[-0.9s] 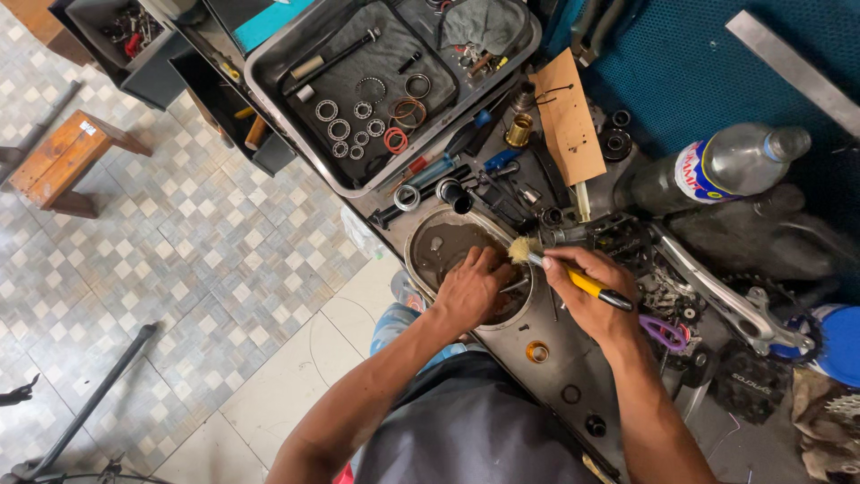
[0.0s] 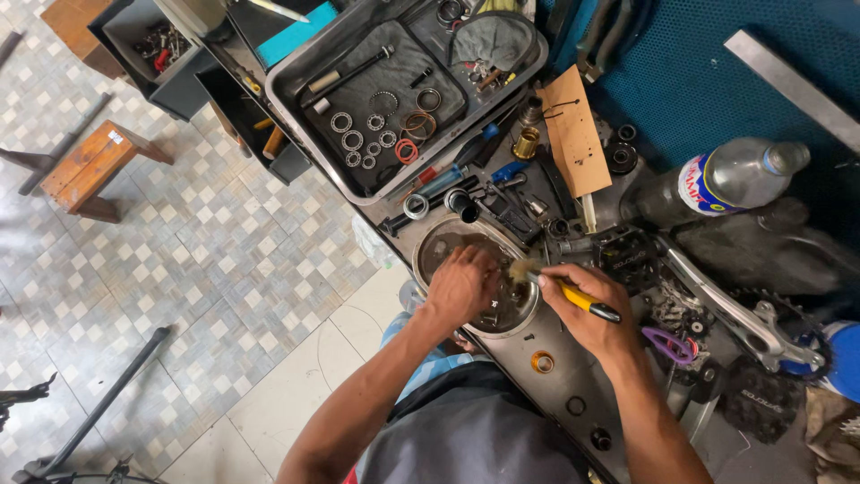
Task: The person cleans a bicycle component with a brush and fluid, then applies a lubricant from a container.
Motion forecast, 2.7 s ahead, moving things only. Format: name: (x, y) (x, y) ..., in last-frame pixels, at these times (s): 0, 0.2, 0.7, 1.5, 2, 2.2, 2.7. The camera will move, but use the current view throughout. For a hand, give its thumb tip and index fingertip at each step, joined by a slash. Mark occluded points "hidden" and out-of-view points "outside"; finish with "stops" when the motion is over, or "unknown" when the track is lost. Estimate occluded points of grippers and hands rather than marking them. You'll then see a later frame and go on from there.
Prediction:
yellow-handled paintbrush: (566, 289) (539, 296) (524, 283) (530, 279) (539, 276) (537, 276) (536, 283)
left hand: (492, 275)/(490, 264) (473, 261)/(474, 240) (474, 273)/(475, 240) (474, 267)/(477, 246) (473, 254)/(477, 240) (474, 257)/(478, 245) (471, 252)/(482, 249)
right hand: (543, 280)/(547, 269) (520, 294)/(527, 280) (505, 272)/(500, 262) (511, 266)/(508, 254) (519, 257)/(510, 259) (519, 260)/(511, 259) (517, 269)/(516, 254)

